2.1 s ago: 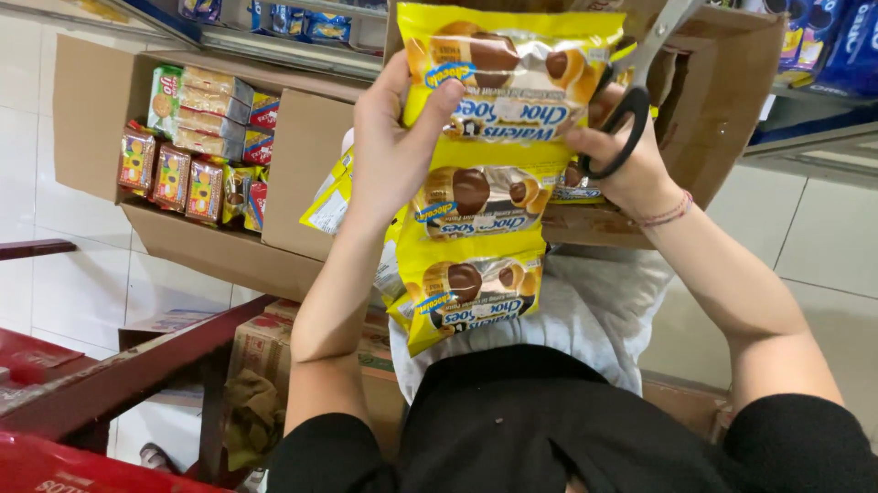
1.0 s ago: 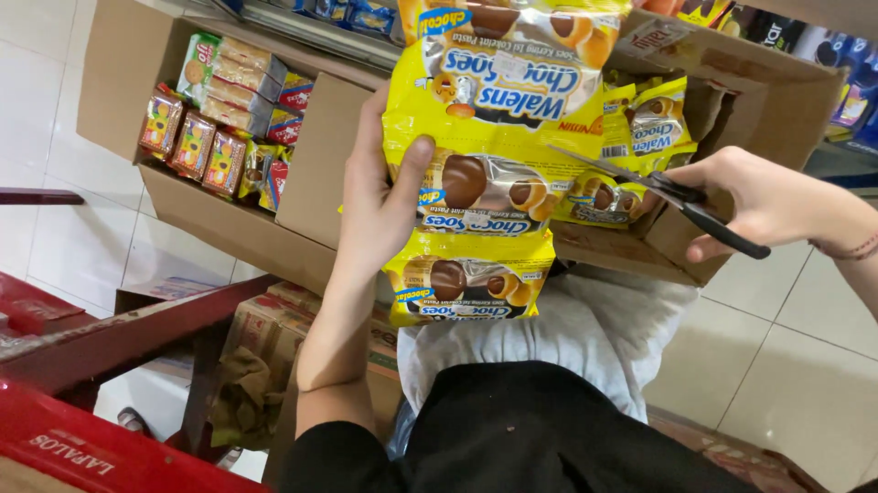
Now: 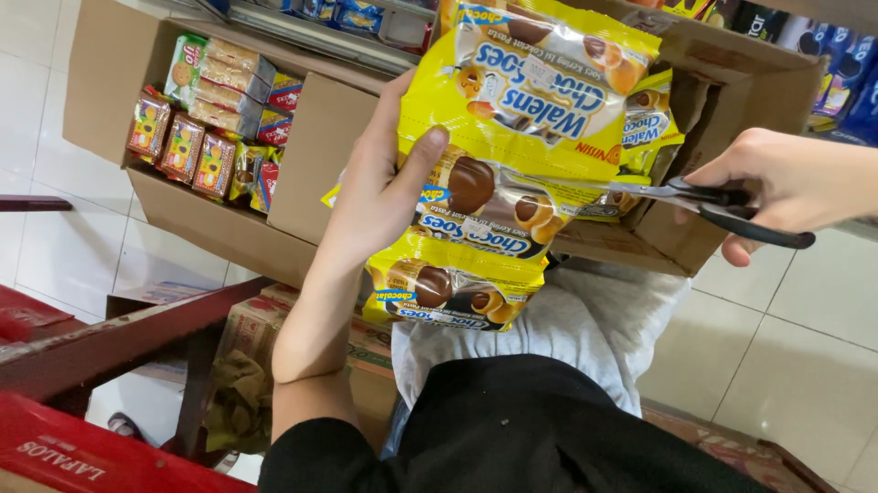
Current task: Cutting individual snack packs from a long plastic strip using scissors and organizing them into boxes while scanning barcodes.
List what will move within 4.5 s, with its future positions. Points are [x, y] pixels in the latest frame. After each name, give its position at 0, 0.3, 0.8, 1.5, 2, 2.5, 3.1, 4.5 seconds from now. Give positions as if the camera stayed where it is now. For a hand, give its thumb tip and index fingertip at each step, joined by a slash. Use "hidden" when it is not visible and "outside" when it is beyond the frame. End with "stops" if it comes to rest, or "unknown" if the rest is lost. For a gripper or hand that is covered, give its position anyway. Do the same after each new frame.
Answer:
black-handled scissors: [686, 200] [677, 205] [698, 214] [689, 221] [707, 237] [705, 236] [711, 241] [673, 207]
strip of yellow snack packs: [487, 205] [495, 213] [505, 214] [504, 220] [510, 240] [514, 244] [522, 250] [537, 266]
yellow Choco Soes pack: [532, 85] [553, 89] [566, 84] [556, 94] [566, 121] [571, 119] [572, 105] [579, 131]
left hand: [440, 131]/[429, 72] [455, 131]/[442, 72] [471, 133]/[457, 67] [471, 191]/[443, 61] [482, 204]/[427, 44] [483, 226]/[466, 162] [499, 234]/[490, 192] [534, 246]/[529, 191]
right hand: [718, 267]/[688, 214] [716, 272]/[680, 219] [726, 257]/[689, 227] [707, 255]/[684, 239] [691, 288]/[692, 234] [701, 276]/[689, 245] [689, 291]/[675, 240] [699, 278]/[671, 216]

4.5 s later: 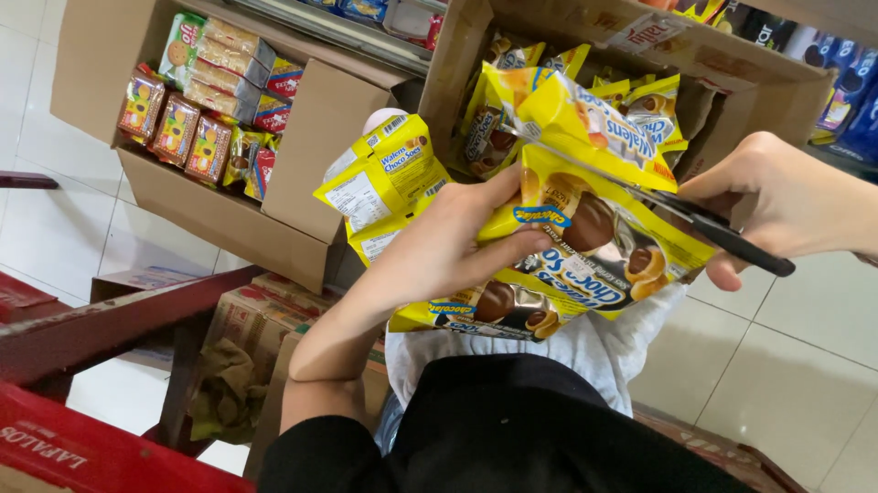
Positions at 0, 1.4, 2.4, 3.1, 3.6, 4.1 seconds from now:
black-handled scissors: [679, 211] [665, 197] [749, 111] [815, 81] [796, 150] [717, 193]
strip of yellow snack packs: [549, 267] [548, 267] [526, 176] [586, 124] [526, 128] [495, 187]
yellow Choco Soes pack: [597, 130] [568, 117] hidden hidden hidden hidden
yellow Choco Soes pack: hidden hidden hidden hidden [754, 69] [662, 74]
left hand: [547, 246]/[543, 190] [573, 230]/[578, 182] [502, 117]/[511, 70] [437, 266]/[448, 146] [306, 181]/[300, 157] [383, 187]/[382, 159]
right hand: [702, 283]/[675, 220] [715, 258]/[668, 229] [726, 182]/[649, 135] [737, 74]/[722, 39] [804, 98]/[769, 52] [649, 171]/[674, 148]

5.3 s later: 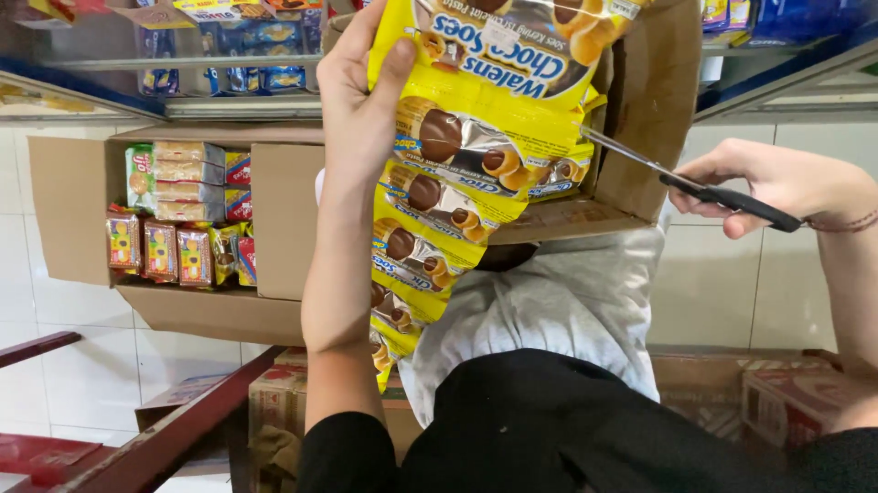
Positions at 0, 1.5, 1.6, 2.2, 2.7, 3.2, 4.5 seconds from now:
black-handled scissors: [679, 182] [655, 203] [648, 207] [650, 224] [645, 253] [661, 259] [647, 253]
strip of yellow snack packs: [453, 185] [444, 207] [444, 207] [460, 231] [464, 254] [483, 261] [492, 269]
yellow Choco Soes pack: [508, 41] [549, 71] [547, 71] [542, 99] [535, 137] [553, 134] [566, 142]
left hand: [411, 42]/outside [442, 67]/[452, 26] [441, 67]/[454, 29] [449, 152]/[445, 136] [459, 187]/[442, 157] [474, 201]/[455, 165] [472, 200]/[457, 187]
right hand: [722, 246]/[690, 208] [712, 238]/[675, 236] [711, 241]/[677, 240] [709, 262]/[670, 255] [697, 306]/[667, 275] [692, 319]/[665, 273] [671, 319]/[643, 261]

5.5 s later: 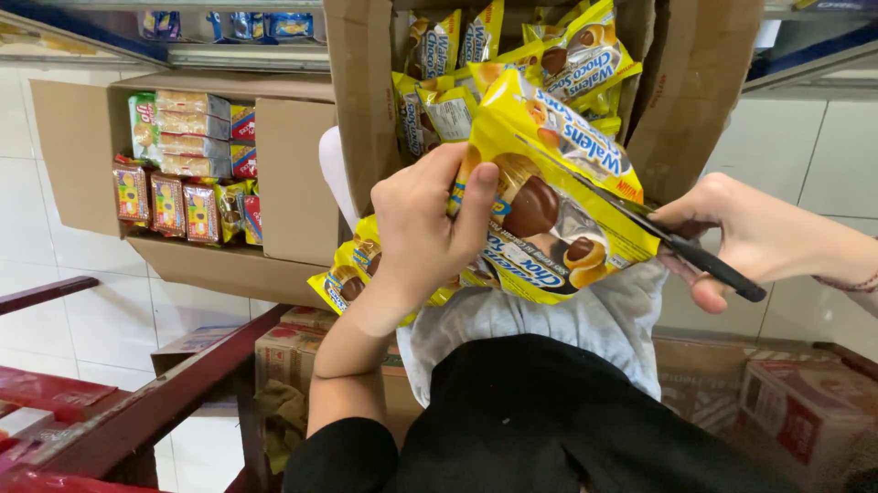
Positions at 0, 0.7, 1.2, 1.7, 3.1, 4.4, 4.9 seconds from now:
black-handled scissors: [665, 237] [656, 228] [652, 222] [631, 234] [614, 201] [688, 145] [683, 139]
strip of yellow snack packs: [514, 253] [515, 256] [511, 264] [516, 270] [518, 272] [156, 161] [236, 169]
yellow Choco Soes pack: [569, 137] [556, 135] [574, 134] [558, 130] [566, 111] [489, 124] [489, 124]
left hand: [494, 164]/[484, 157] [503, 169]/[480, 163] [517, 174]/[487, 173] [530, 184]/[496, 187] [554, 172]/[514, 180] [89, 160]/[71, 156] [187, 174]/[175, 181]
right hand: [695, 317]/[671, 264] [674, 302]/[679, 256] [676, 300]/[690, 254] [656, 322]/[629, 246] [662, 269]/[612, 232] [656, 192]/[657, 189] [649, 175]/[653, 182]

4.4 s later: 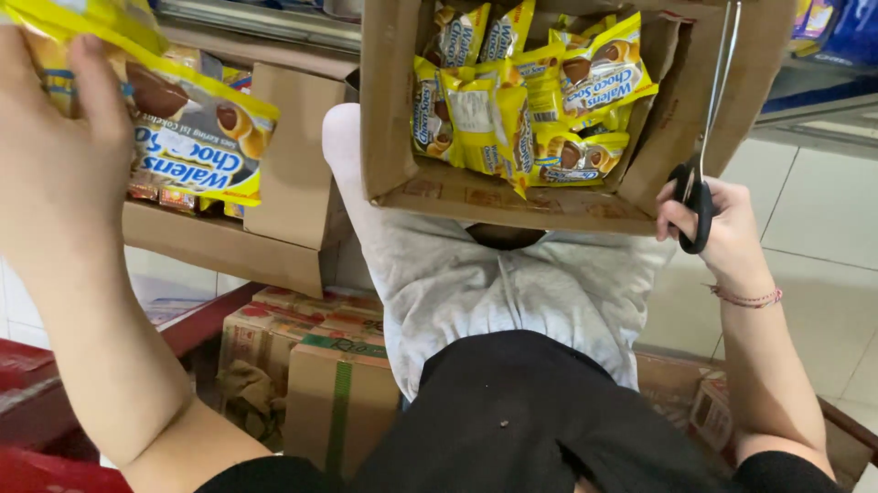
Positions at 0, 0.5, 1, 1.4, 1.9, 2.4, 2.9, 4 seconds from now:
black-handled scissors: [700, 164] [694, 158] [660, 162] [561, 141] [386, 190] [268, 180] [293, 169] [293, 169]
strip of yellow snack packs: [158, 110] [226, 137] [229, 170] [231, 189] [236, 182] stops
yellow Choco Soes pack: [514, 134] [514, 134] [514, 134] [514, 134] [514, 134] [514, 134] [551, 148] [735, 93]
left hand: [94, 93]/[72, 86] [177, 134]/[162, 140] unknown
right hand: [662, 206]/[661, 204] [657, 189]/[659, 197] [632, 177]/[640, 186] [548, 170]/[552, 178] [397, 203]/[404, 184] [466, 144]/[468, 93] [552, 144]/[566, 93] [770, 92]/[812, 47]

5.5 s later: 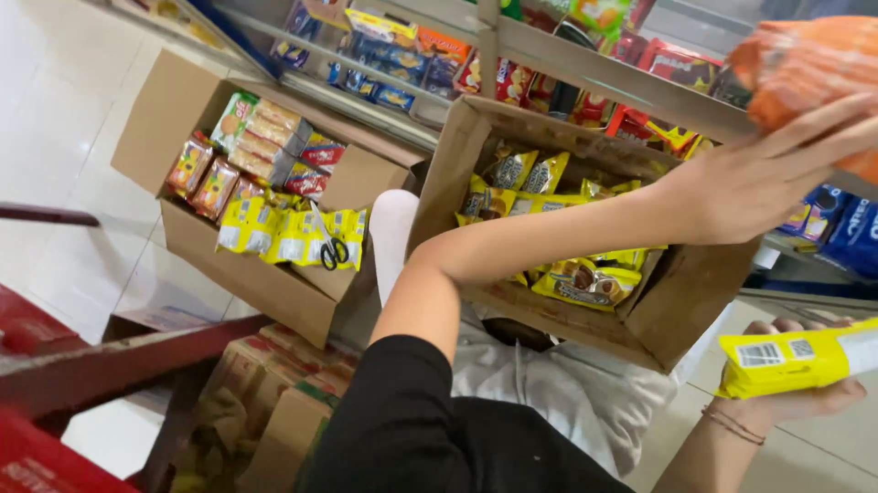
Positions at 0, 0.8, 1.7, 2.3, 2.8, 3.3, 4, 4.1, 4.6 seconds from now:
yellow Choco Soes pack: [803, 356] [827, 363] [780, 349] [755, 346] [760, 366] [736, 349] [693, 319] [666, 335] [651, 333]
bundle of orange snack packets: [809, 82] [511, 184] outside [416, 32] stops
grey cloth: hidden hidden hidden hidden hidden hidden [681, 321] [648, 316] [657, 299]
left hand: [784, 196]/[827, 144] [458, 187]/[478, 169] [406, 5]/outside [569, 139]/[577, 136] unknown
right hand: [851, 382]/[831, 336] [862, 390]/[838, 347] [827, 369]/[808, 326] [794, 359]/[790, 322] [767, 382]/[805, 355] [743, 360]/[771, 334] [668, 325]/[670, 286] [661, 323]/[668, 287] [669, 302]/[668, 285]

